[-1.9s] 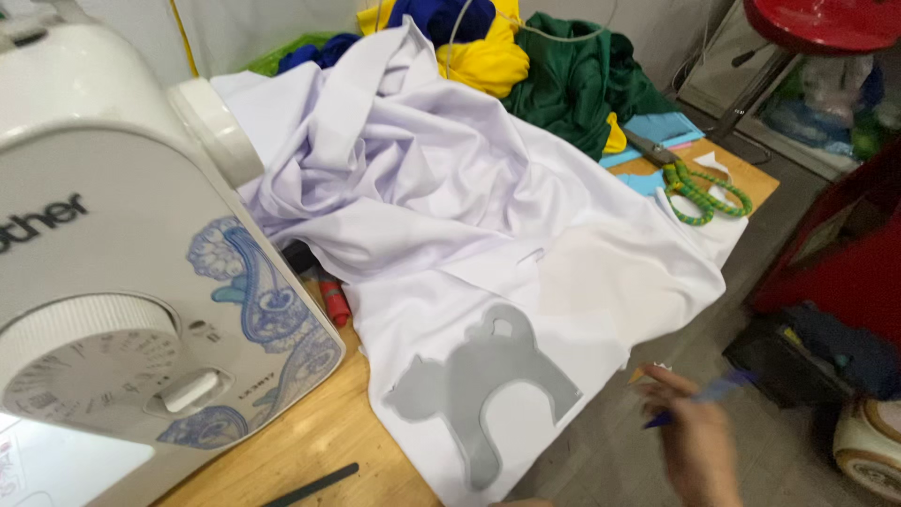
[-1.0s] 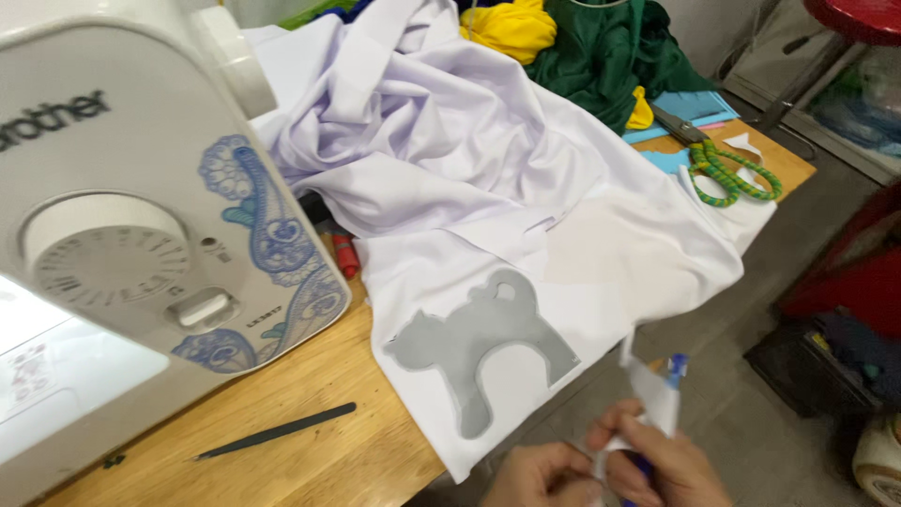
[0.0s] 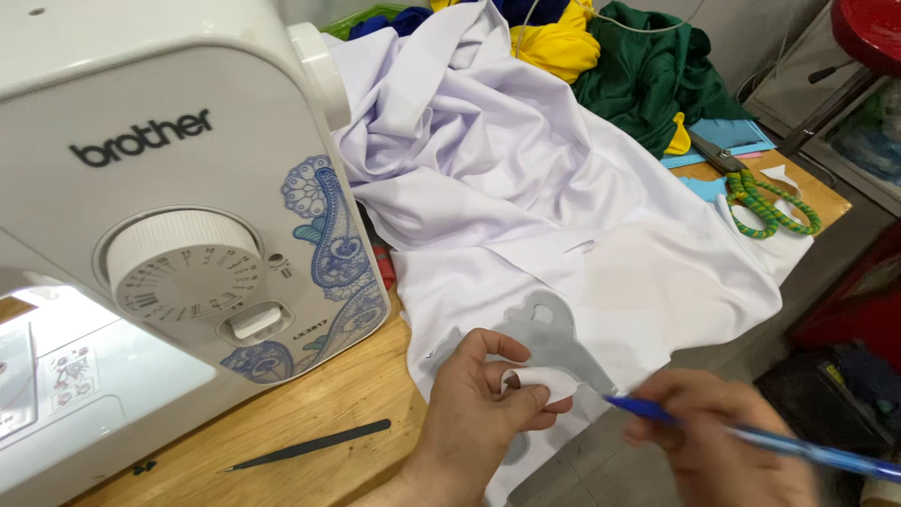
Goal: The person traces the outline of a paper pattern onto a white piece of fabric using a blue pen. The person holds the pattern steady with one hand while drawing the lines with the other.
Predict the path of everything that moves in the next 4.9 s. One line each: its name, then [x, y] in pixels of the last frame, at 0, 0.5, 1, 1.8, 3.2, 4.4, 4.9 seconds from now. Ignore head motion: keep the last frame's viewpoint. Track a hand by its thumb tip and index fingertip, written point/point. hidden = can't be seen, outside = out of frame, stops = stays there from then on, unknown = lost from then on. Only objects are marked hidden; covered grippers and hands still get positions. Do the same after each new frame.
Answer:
blue pen: [760, 439] [699, 440] [733, 425] [558, 313] [483, 318] [483, 326] [489, 324]
left hand: [540, 387]/[525, 362] [543, 389]/[526, 342] [564, 423]/[549, 361] [462, 400]/[465, 380] [446, 394]/[450, 376] [445, 398]/[444, 377] [448, 402]/[446, 395]
right hand: [688, 417]/[672, 417] [609, 401]/[641, 411] [672, 391]/[721, 394] [501, 339]/[514, 323] [438, 354]/[446, 338] [438, 354]/[447, 342] [440, 349]/[453, 340]

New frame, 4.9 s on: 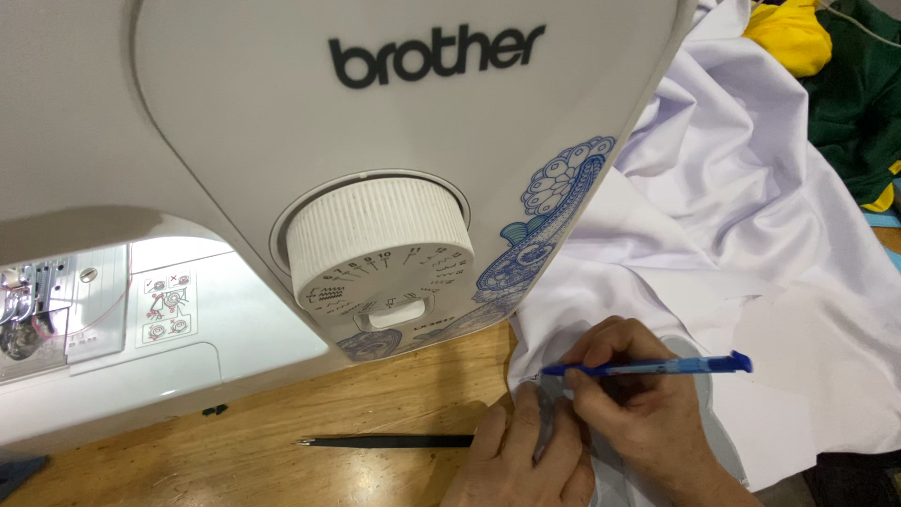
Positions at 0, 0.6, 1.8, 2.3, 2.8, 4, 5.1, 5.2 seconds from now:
blue pen: [646, 368] [658, 327] [663, 362] [681, 357] [660, 357] [669, 348] [713, 324] [707, 325]
left hand: [582, 448]/[574, 435] [581, 442]/[583, 432] [580, 438]/[578, 427] [581, 435]/[577, 433] [590, 425]/[578, 439] [589, 414]/[597, 414] [591, 411]/[585, 427] [590, 413]/[587, 426]
right hand: [570, 374]/[594, 371] [587, 347]/[605, 332] [585, 364]/[612, 363] [601, 358]/[627, 357] [586, 362]/[612, 358] [595, 355]/[620, 348] [638, 327]/[655, 317] [631, 326]/[650, 319]

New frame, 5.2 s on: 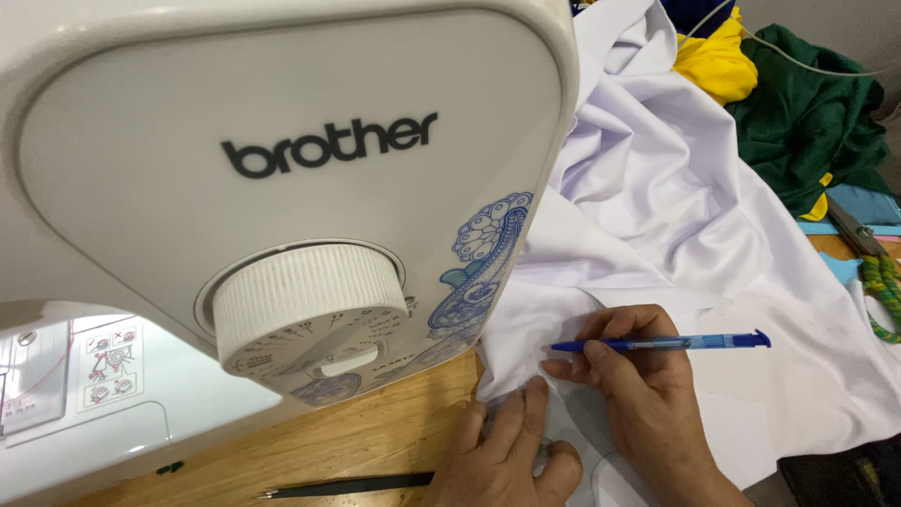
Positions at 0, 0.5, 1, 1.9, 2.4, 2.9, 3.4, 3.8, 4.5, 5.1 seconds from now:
blue pen: [660, 342] [633, 355] [626, 360] [639, 359] [637, 362] [640, 360] [642, 363] [624, 371] [635, 365] [639, 366]
right hand: [591, 348]/[609, 339] [565, 373]/[592, 362] [561, 376]/[586, 365] [573, 373]/[599, 365] [571, 375]/[595, 365] [573, 370]/[599, 364] [574, 378]/[602, 371] [556, 384]/[583, 375] [567, 370]/[592, 367] [573, 377]/[597, 369]

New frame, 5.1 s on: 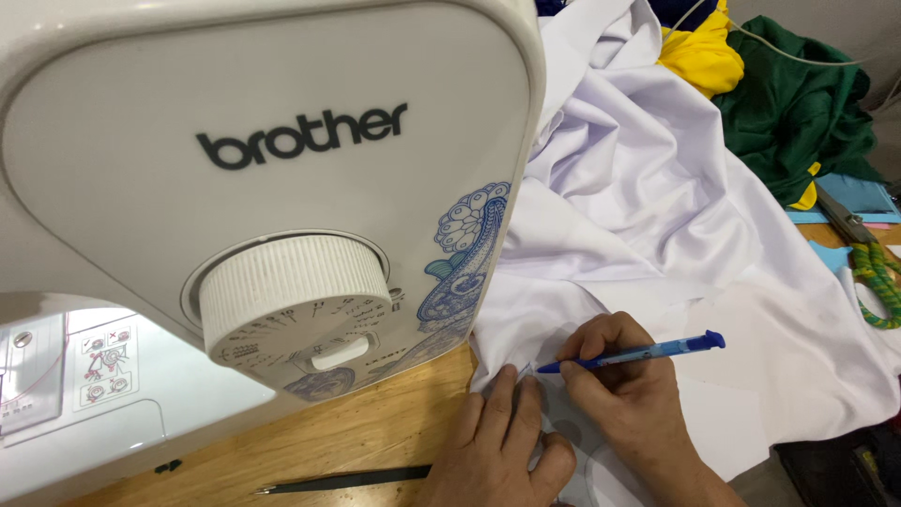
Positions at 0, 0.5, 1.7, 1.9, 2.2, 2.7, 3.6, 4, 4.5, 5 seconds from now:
blue pen: [631, 355] [626, 355] [627, 353] [637, 350] [631, 355] [634, 352] [632, 350] [633, 349] [642, 360] [660, 361]
left hand: [549, 429]/[545, 445] [548, 429]/[545, 443] [552, 437]/[549, 442] [568, 456]/[547, 442] [594, 506]/[546, 441] [596, 506]/[546, 442] [594, 500]/[554, 431] [597, 502]/[550, 435] [593, 501]/[546, 444] [585, 503]/[552, 405]
right hand: [567, 368]/[589, 359] [560, 364]/[583, 358] [561, 364]/[584, 355] [569, 363]/[594, 357] [568, 371]/[590, 365] [567, 363]/[593, 357] [569, 365]/[591, 360] [568, 363]/[592, 357] [574, 371]/[603, 363] [590, 370]/[617, 369]

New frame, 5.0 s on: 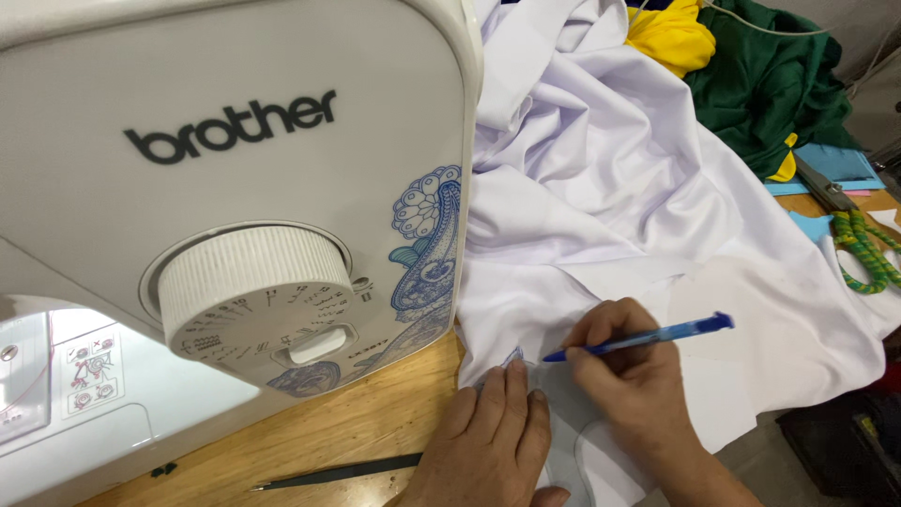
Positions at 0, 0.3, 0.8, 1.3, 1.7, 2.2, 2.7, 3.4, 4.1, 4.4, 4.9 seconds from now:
blue pen: [639, 339] [628, 350] [630, 353] [630, 356] [646, 351] [640, 356] [651, 353] [670, 354] [678, 338] [681, 386] [655, 395]
left hand: [573, 483]/[538, 390] [571, 484]/[539, 393] [574, 484]/[542, 394] [573, 486]/[545, 396] [574, 485]/[543, 395] [571, 483]/[547, 396] [568, 487]/[555, 392] [561, 482]/[556, 386] [561, 445]/[568, 394] [569, 463]/[581, 401] [579, 451]/[583, 395]
right hand: [572, 354]/[598, 350] [562, 362]/[588, 353] [565, 363]/[590, 360] [563, 365]/[590, 359] [579, 364]/[603, 357] [572, 365]/[598, 362] [579, 365]/[607, 359] [599, 356]/[625, 354] [608, 337]/[635, 338] [611, 379]/[644, 374] [593, 384]/[620, 385]

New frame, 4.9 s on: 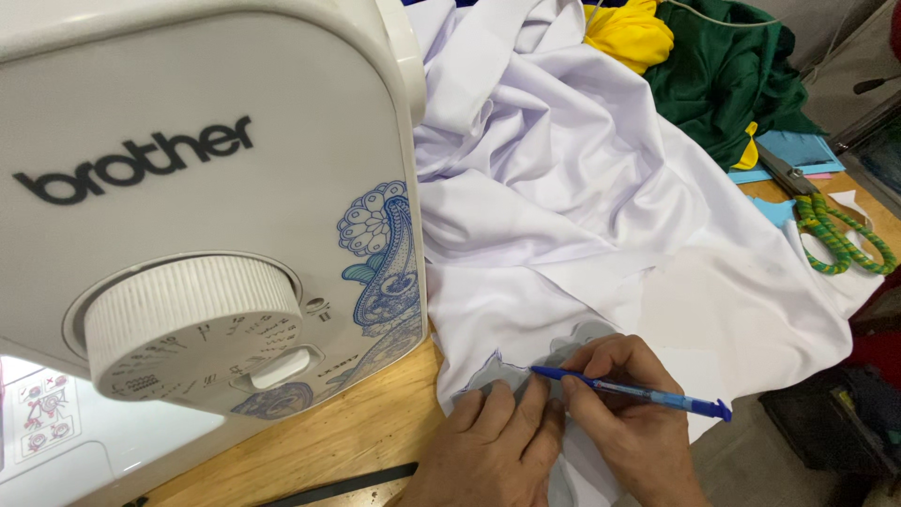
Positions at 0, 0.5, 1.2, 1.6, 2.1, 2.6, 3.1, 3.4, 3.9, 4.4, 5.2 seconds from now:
blue pen: [629, 390] [638, 394] [631, 393] [703, 397] [692, 393] [699, 382] [691, 352] [680, 331] [703, 365] [643, 399] [645, 400]
left hand: [556, 454]/[558, 396] [552, 457]/[559, 397] [555, 455]/[559, 393] [557, 440]/[556, 412] [559, 407]/[550, 424] [563, 404]/[553, 416] [560, 398]/[548, 420] [566, 394]/[550, 417] [561, 401]/[547, 421] [565, 398]/[556, 404] [563, 402]/[549, 413]
right hand: [570, 384]/[595, 383] [575, 382]/[601, 382] [570, 382]/[596, 385] [634, 372]/[661, 375] [620, 375]/[652, 381] [632, 357]/[660, 370] [667, 327]/[650, 309] [625, 348]/[648, 312] [674, 345]/[649, 305] [574, 381]/[606, 383] [582, 371]/[610, 383]

